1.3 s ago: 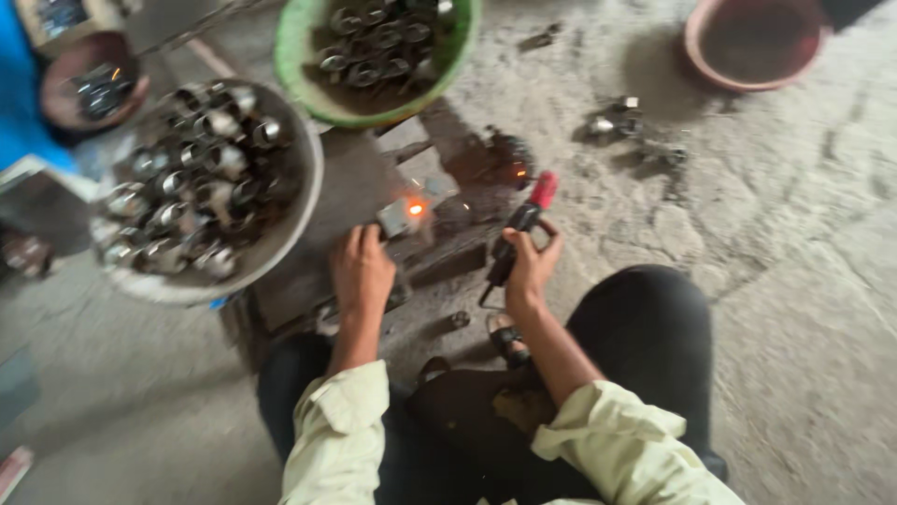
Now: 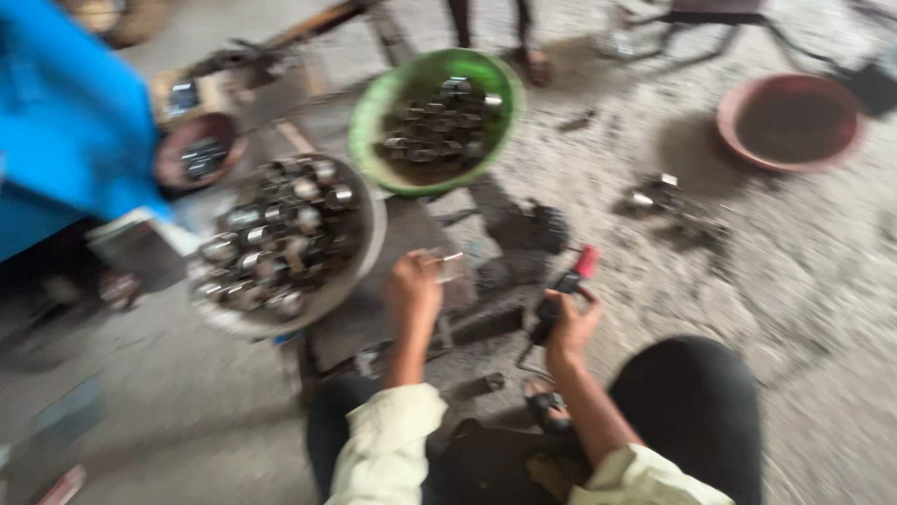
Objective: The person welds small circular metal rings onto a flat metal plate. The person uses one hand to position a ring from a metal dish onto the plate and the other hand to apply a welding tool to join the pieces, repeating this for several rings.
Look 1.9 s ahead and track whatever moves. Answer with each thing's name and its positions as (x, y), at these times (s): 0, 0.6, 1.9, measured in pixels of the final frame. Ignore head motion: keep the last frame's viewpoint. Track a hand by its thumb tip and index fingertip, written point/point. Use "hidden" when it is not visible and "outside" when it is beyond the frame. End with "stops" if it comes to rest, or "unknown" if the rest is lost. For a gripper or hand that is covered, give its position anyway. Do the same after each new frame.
metal ring with flat plate: (444, 267) (293, 274) hidden
left hand: (425, 257)/(425, 259) (326, 287)/(333, 260) (413, 282)/(401, 276)

